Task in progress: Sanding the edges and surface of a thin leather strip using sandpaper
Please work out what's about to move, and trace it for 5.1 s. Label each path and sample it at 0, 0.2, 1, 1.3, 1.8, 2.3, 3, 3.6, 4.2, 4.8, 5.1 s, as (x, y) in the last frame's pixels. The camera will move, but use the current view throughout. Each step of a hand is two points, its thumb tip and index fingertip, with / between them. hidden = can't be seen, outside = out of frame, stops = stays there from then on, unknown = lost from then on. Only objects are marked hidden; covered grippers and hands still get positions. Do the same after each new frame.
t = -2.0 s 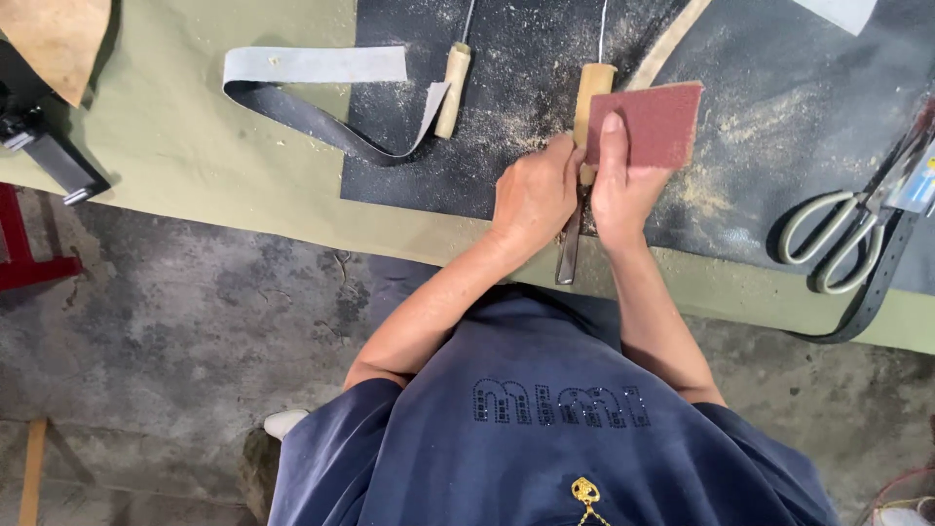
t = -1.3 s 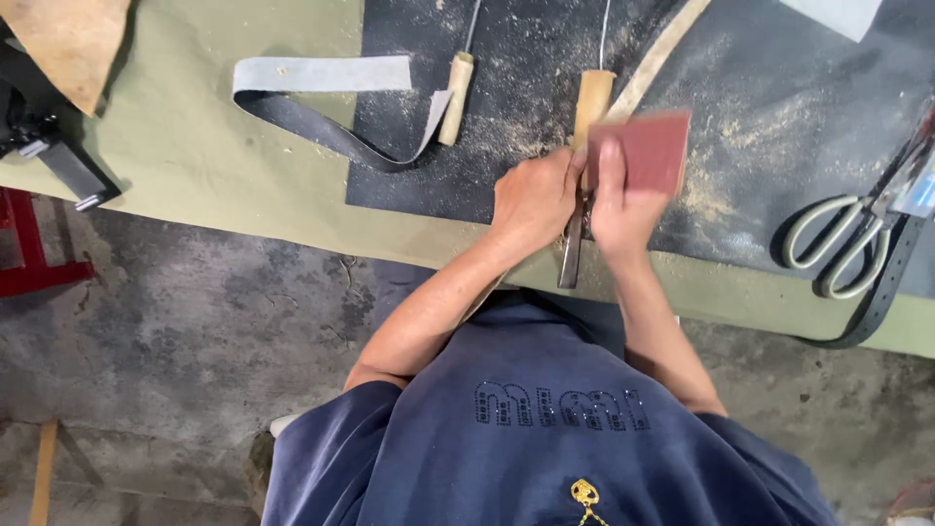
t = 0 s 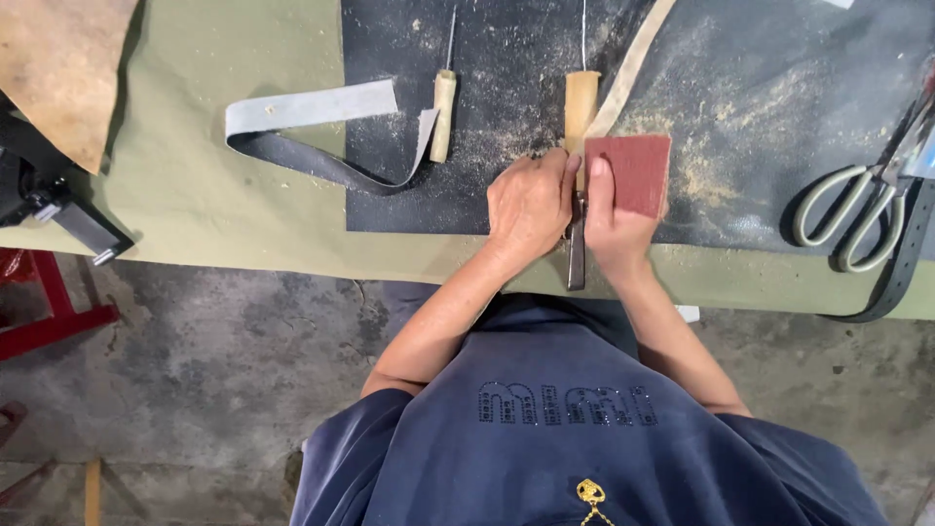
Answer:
red sandpaper sheet: (634, 171) (636, 126) (631, 148) (630, 154) (642, 108) (630, 161) (630, 163) (632, 165) (648, 121) (682, 125) (663, 142)
thin tan leather strip: (622, 82) (624, 70) (622, 77) (621, 77) (618, 67) (620, 76) (619, 82) (613, 78) (612, 71) (596, 109) (624, 91)
left hand: (574, 155)/(564, 186) (575, 159)/(557, 187) (571, 161)/(556, 185) (565, 160)/(555, 175) (570, 155)/(557, 183) (573, 157)/(557, 181) (571, 156)/(555, 184) (572, 156)/(552, 183) (566, 157)/(550, 170) (544, 188)/(522, 206) (571, 162)/(557, 188)
right hand: (596, 172)/(608, 148) (601, 129)/(607, 103) (595, 148)/(611, 135) (596, 153)/(600, 138) (591, 116)/(612, 97) (592, 166)/(596, 153) (601, 159)/(617, 138) (602, 165)/(613, 142) (610, 118)/(623, 106) (639, 128)/(667, 99) (616, 142)/(636, 118)

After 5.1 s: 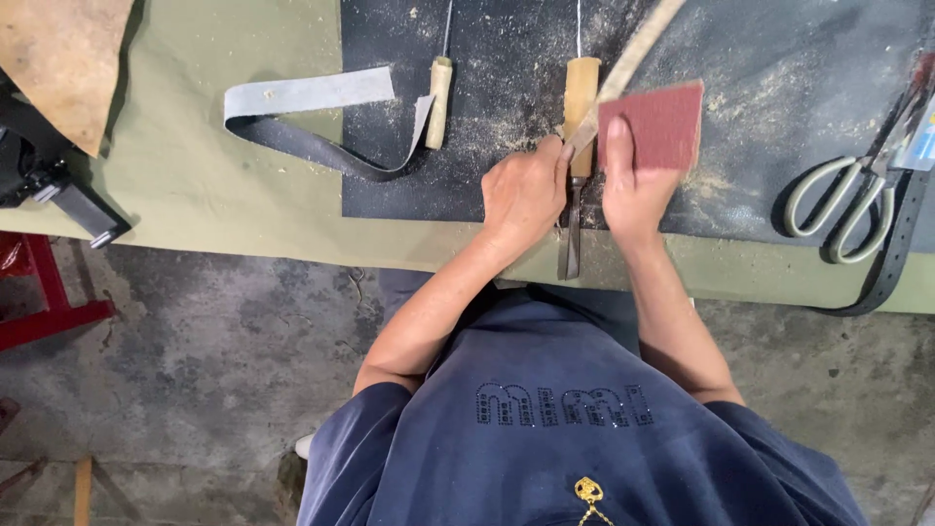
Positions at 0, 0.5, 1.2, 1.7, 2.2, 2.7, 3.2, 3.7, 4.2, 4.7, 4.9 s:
red sandpaper sheet: (656, 127) (635, 138) (631, 137) (658, 104) (638, 135) (636, 111) (628, 145) (652, 91) (630, 146) (646, 136) (654, 128)
thin tan leather strip: (618, 76) (616, 72) (615, 74) (615, 63) (609, 72) (623, 61) (624, 62) (622, 53) (623, 67) stops
right hand: (610, 128)/(630, 103) (603, 140)/(614, 115) (602, 138)/(607, 127) (616, 106)/(616, 109) (610, 137)/(620, 121) (593, 110)/(613, 95) (601, 145)/(617, 124) (614, 89)/(639, 75) (599, 146)/(617, 125) (612, 135)/(625, 112) (618, 143)/(628, 123)

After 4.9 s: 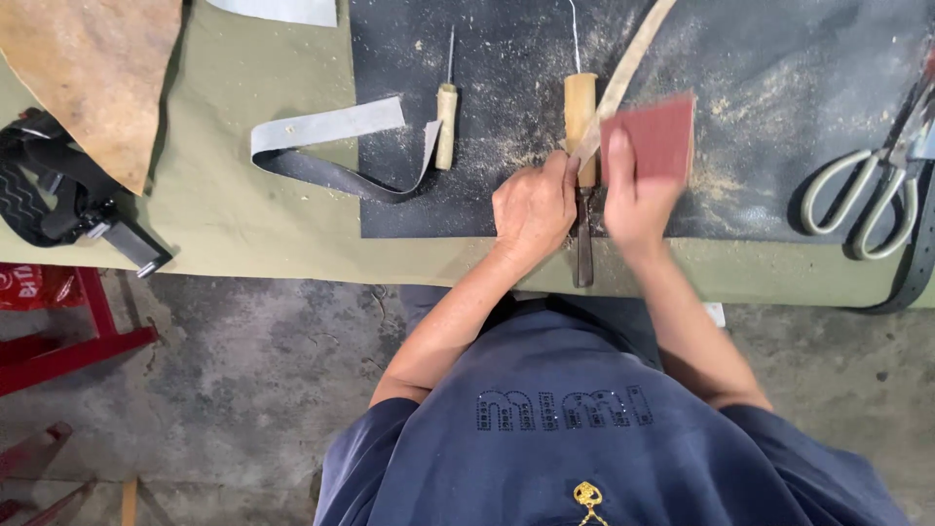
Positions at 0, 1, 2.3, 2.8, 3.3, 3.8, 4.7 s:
red sandpaper sheet: (654, 139) (616, 113) (634, 121) (628, 155) (622, 165) (610, 129) (614, 194)
thin tan leather strip: (618, 83) (621, 53) (626, 77) (622, 88) (615, 98) (629, 71) (616, 96)
left hand: (577, 164)/(560, 183) (566, 161)/(553, 173) (572, 177)/(562, 189) (572, 173)/(558, 186) (561, 177)/(557, 178) (565, 173)/(555, 181) (572, 172)/(558, 189)
right hand: (620, 155)/(628, 136) (585, 117)/(620, 79) (613, 128)/(611, 122) (602, 155)/(610, 140) (593, 167)/(593, 157) (585, 135)/(588, 136) (585, 194)/(589, 192)

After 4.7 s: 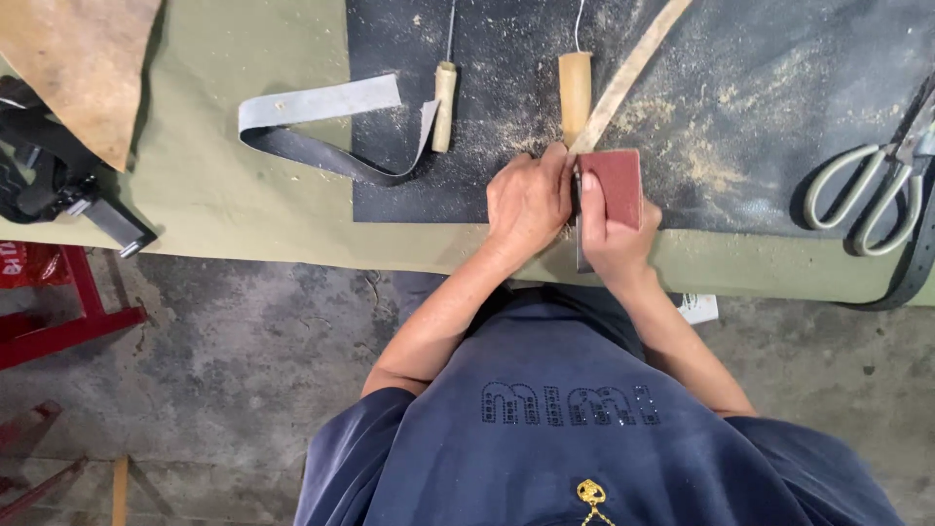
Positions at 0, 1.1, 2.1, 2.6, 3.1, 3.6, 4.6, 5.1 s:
red sandpaper sheet: (615, 184) (623, 173) (668, 62) (652, 127) (637, 112) (632, 144) (635, 127) (636, 124)
thin tan leather strip: (621, 82) (629, 77) (605, 91) (604, 89) (627, 64) (624, 72) stops
right hand: (585, 183)/(589, 182) (585, 183)/(597, 176) (630, 70)/(627, 79) (614, 131)/(625, 114) (594, 112)/(616, 95) (601, 144)/(603, 153) (598, 123)/(604, 108) (602, 123)/(614, 102)

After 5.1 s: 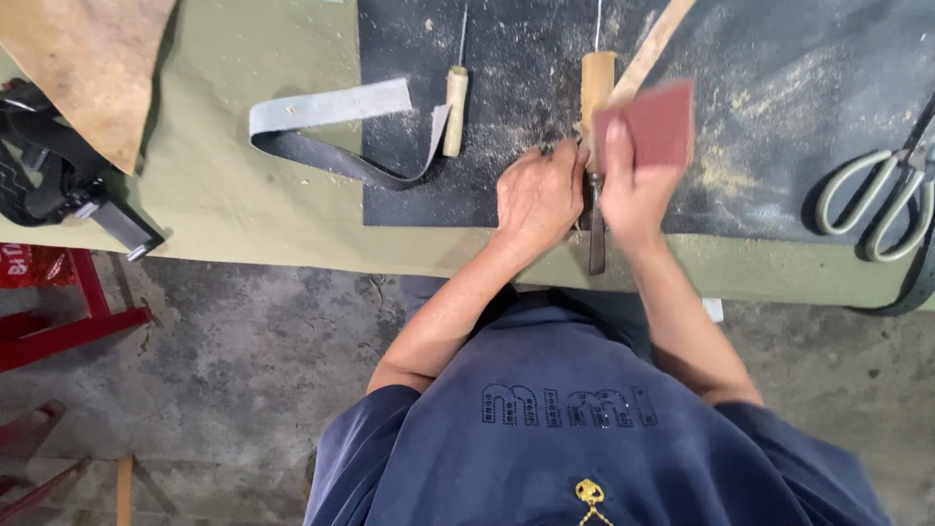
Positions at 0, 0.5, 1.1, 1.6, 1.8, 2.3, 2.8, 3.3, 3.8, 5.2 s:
red sandpaper sheet: (652, 127) (679, 88) (666, 107) (656, 98) (664, 102) (668, 128) (660, 105) (661, 109) (647, 145) (648, 143)
thin tan leather strip: (636, 73) (620, 89) (634, 70) (646, 52) (654, 58) (641, 78) (643, 66) (633, 71) (626, 92) (629, 92)
right hand: (617, 126)/(630, 105) (639, 90)/(644, 89) (630, 104)/(647, 87) (620, 97)/(629, 87) (624, 103)/(629, 91) (638, 91)/(644, 95) (623, 102)/(642, 80) (626, 112)/(633, 101) (609, 143)/(607, 147) (612, 147)/(610, 165)

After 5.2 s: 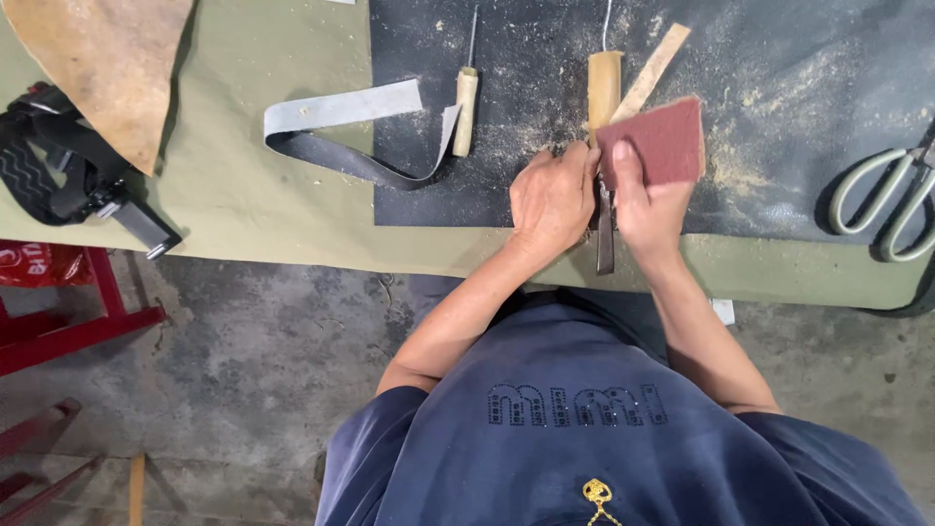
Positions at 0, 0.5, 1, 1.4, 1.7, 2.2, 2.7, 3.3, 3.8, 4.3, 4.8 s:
red sandpaper sheet: (657, 143) (654, 112) (693, 113) (656, 135) (656, 146) (661, 105) (647, 143) (667, 106) (645, 142) (652, 93) (648, 149)
thin tan leather strip: (638, 92) (627, 77) (631, 92) (632, 89) (639, 87) (644, 64) (637, 81) (633, 73) (631, 85) (645, 53) (634, 86)
right hand: (621, 147)/(619, 165) (624, 116)/(628, 112) (650, 113)/(683, 92) (624, 125)/(628, 121) (619, 150)/(629, 129) (622, 111)/(641, 90) (618, 143)/(621, 133) (629, 112)/(634, 105) (612, 143)/(615, 140) (621, 96)/(617, 116) (618, 144)/(615, 142)

